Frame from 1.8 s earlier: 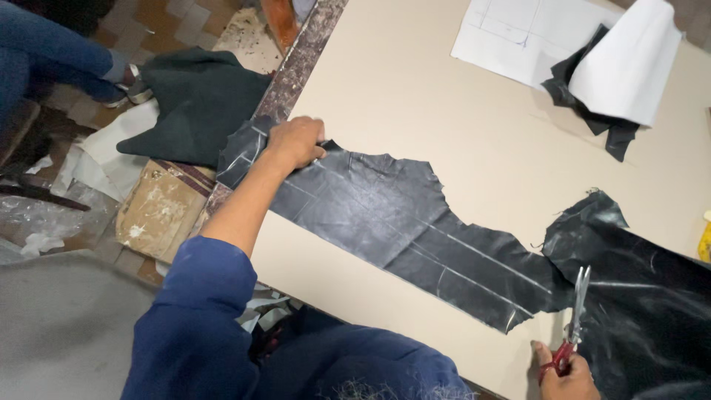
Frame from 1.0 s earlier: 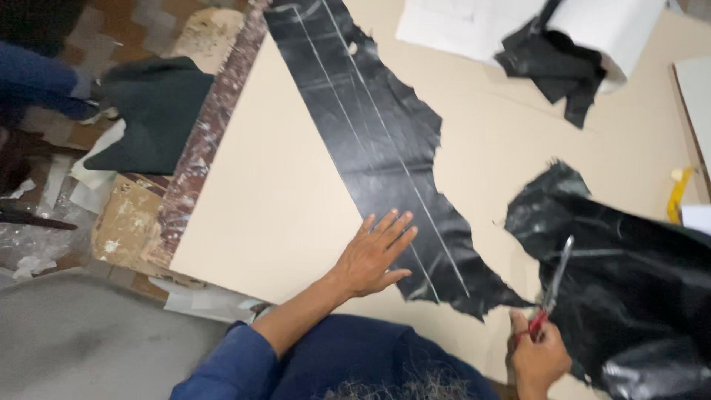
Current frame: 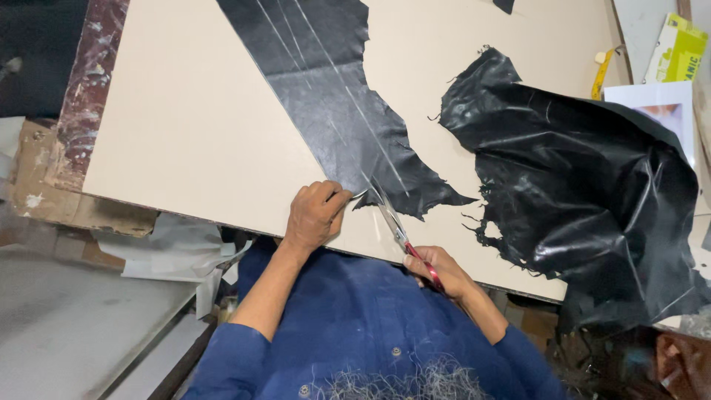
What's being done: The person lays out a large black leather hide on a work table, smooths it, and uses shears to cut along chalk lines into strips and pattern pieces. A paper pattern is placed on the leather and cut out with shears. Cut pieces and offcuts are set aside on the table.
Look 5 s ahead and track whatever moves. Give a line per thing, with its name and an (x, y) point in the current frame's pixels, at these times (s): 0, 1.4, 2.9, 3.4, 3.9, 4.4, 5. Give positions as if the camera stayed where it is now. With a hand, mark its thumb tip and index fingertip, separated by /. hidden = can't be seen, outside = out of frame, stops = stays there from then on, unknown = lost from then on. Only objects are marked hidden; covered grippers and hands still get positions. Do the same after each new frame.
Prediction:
red-handled shears: (402, 239) (382, 186) (333, 115) (321, 101) (304, 93) (283, 62) (269, 28)
ragged chalk-marked black leather piece: (328, 94) (310, 65) (292, 44) (286, 35) (275, 39) (280, 34) (302, 33)
left hand: (344, 202)/(349, 196) (345, 202)/(350, 195) (344, 204)/(350, 198) (353, 216)/(356, 203) (374, 224)/(358, 222) (388, 225)/(368, 229) (404, 222)/(389, 225)
right hand: (402, 259)/(410, 274) (377, 203)/(390, 221) (332, 132)/(353, 155) (318, 119)/(341, 140) (301, 113)/(322, 134) (284, 81)/(303, 102) (265, 51)/(291, 69)

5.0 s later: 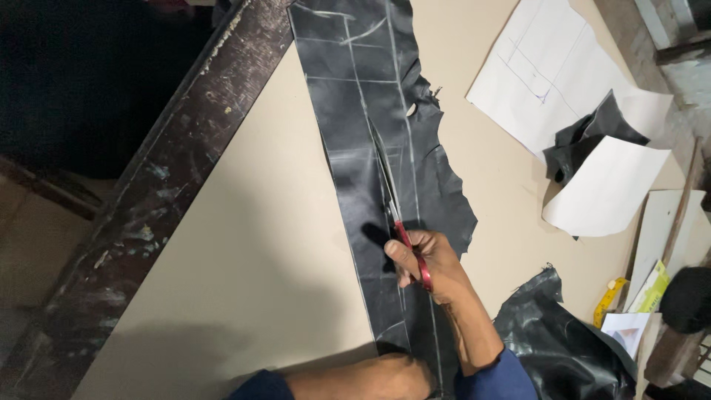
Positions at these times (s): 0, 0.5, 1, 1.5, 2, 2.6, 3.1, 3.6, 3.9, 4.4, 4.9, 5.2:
red-handled shears: (397, 217) (386, 193) (380, 168) (399, 157) (403, 198) (457, 347) (401, 360) (393, 336) (391, 342) (436, 398) outside outside
ragged chalk-marked black leather piece: (394, 189) (394, 181) (396, 182) (430, 239) (431, 244) (431, 244) (431, 244) (431, 244) (431, 244) (431, 244) (431, 244) (447, 253)
black leather strip: hidden hidden hidden hidden (387, 243) (357, 225) (296, 350) (301, 353) (309, 352) (360, 343) (534, 320) (505, 311)
left hand: outside/(396, 395) outside/(399, 394) (417, 396)/(405, 389) (415, 385)/(408, 381) (430, 387)/(427, 379) (344, 296)/(346, 291) (353, 330)/(347, 316) (352, 332)/(352, 329) (358, 333)/(355, 329) (371, 395)/(367, 361) (570, 393)/(603, 373) (439, 301)/(463, 276)
right hand: (388, 243)/(399, 262) (376, 218)/(390, 240) (367, 195)/(381, 219) (390, 175)/(400, 204) (394, 237)/(408, 253) (439, 366)/(443, 383) (396, 388)/(400, 399) (388, 366)/(397, 371) (384, 367)/(391, 379) outside outside outside

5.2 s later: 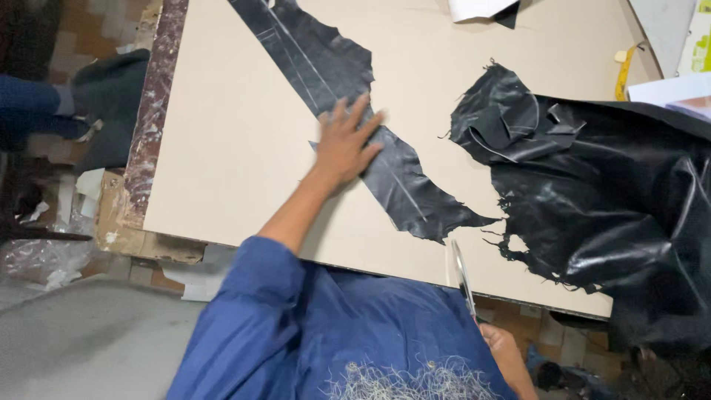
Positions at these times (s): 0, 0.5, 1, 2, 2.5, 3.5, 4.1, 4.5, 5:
red-handled shears: (468, 296) (456, 276) (453, 273) (433, 252) (419, 229) (379, 180) (353, 158) (341, 158) (325, 129)
ragged chalk-marked black leather piece: (344, 100) (331, 135) (333, 146) (331, 144) (323, 137) (310, 107) (320, 110) (330, 119) (342, 117)
left hand: (381, 148)/(383, 112) (392, 252)/(385, 222) (390, 238)/(389, 229) (388, 235)/(387, 229) (389, 240)/(388, 234) (392, 248)/(392, 241) (408, 267)/(412, 249) (414, 263)/(430, 253) (421, 249)/(439, 242)
right hand: (466, 345)/(461, 338) (460, 294)/(472, 309) (452, 297)/(466, 304) (427, 271)/(444, 283) (413, 247)/(428, 258) (373, 193)/(390, 208) (353, 177)/(370, 192) (338, 176)/(356, 192) (320, 150)/(339, 162)

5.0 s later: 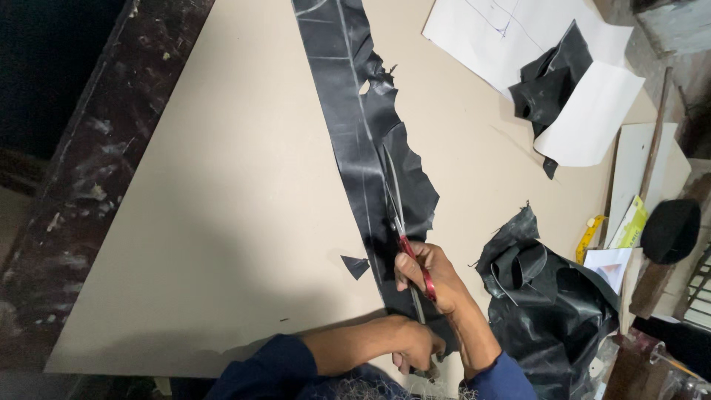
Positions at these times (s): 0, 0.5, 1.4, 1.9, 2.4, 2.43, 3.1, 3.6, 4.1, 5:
red-handled shears: (402, 231) (394, 200) (371, 164) (363, 140) (357, 118) (355, 117) (356, 106) (426, 216) (413, 286) (372, 194)
ragged chalk-marked black leather piece: (383, 183) (387, 176) (380, 166) (381, 158) (384, 168) (384, 168) (396, 187) (477, 203) stops
black leather strip with chalk line: hidden hidden hidden hidden hidden hidden hidden (363, 254) (118, 239) (51, 272)
left hand: (433, 374)/(436, 356) (440, 368)/(436, 356) (437, 361)/(446, 361) (439, 367)/(444, 367) (437, 363)/(437, 365) (437, 363)/(437, 365) (418, 362)/(413, 364) (371, 238)/(366, 217) (133, 199)/(128, 184) (296, 184)/(296, 180)
right hand: (395, 259)/(401, 273) (386, 229)/(397, 243) (361, 190)/(377, 211) (351, 164)/(370, 191) (344, 141)/(365, 169) (341, 140)/(364, 168) (337, 138)/(366, 164) (411, 232)/(422, 250) (400, 302)/(402, 314) (381, 221)/(395, 227)

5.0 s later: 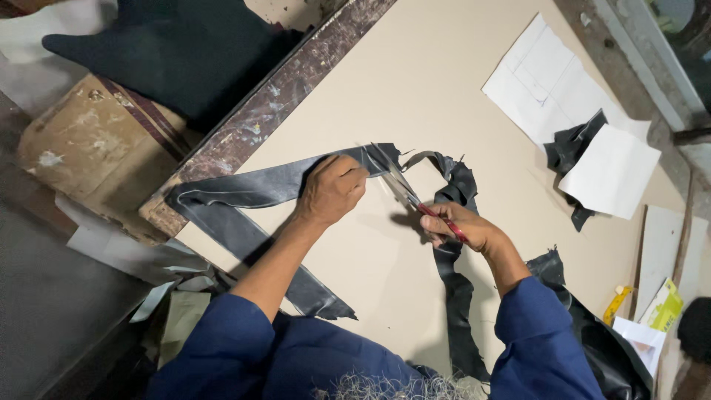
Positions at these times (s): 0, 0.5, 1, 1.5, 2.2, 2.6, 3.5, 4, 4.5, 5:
red-handled shears: (414, 201) (399, 208) (468, 186) (468, 186) (468, 193) (449, 305) (455, 297) (483, 284) stops
black leather strip: (540, 289) (540, 289) (540, 289) (540, 289) (540, 289) (540, 289) (540, 289) (540, 289) (531, 290) (526, 273)
black leather strip with chalk line: (194, 200) (186, 206) (191, 191) (291, 222) (320, 207) (311, 200) (328, 218) (319, 230) (336, 243) (353, 255)
left hand: (361, 179)/(363, 174) (357, 179)/(357, 175) (337, 152)/(332, 122) (209, 69)/(181, 36) (350, 240)/(356, 238) (402, 256)/(405, 254) (420, 284)/(424, 280) (312, 281)/(341, 242) unknown
right hand: (421, 219)/(431, 232) (405, 223)/(414, 239) (406, 248)/(420, 242) (423, 301)/(434, 307) (454, 218)/(465, 216) (428, 321)/(425, 333) (428, 309)/(435, 322) (427, 318)/(427, 315) (554, 257)/(557, 252) (525, 276)/(531, 277)

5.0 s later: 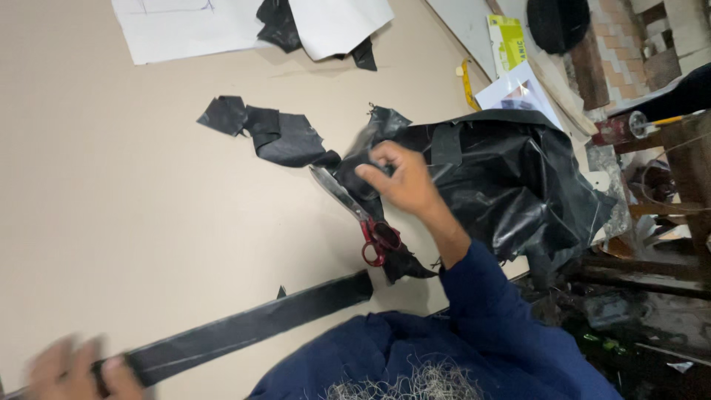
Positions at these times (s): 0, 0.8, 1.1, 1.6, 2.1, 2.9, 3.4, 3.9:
black leather strip: (367, 167) (286, 294) (272, 298) (360, 220) (239, 292) (171, 333) (169, 331) (179, 339)
black leather strip with chalk line: (211, 339) outside outside outside outside (176, 387) (188, 364) (155, 346)
left hand: (155, 343)/(139, 317) (196, 301)/(209, 280) (164, 324)/(167, 282) (281, 357)/(278, 338) (212, 304)/(196, 281) (36, 390)/outside outside outside
right hand: (361, 176)/(370, 169) (276, 311)/(267, 299) (303, 324)/(289, 309) (427, 106)/(423, 113) (274, 311)/(240, 296) (293, 301)/(275, 271) (291, 306)/(271, 278) (343, 285)/(333, 266)

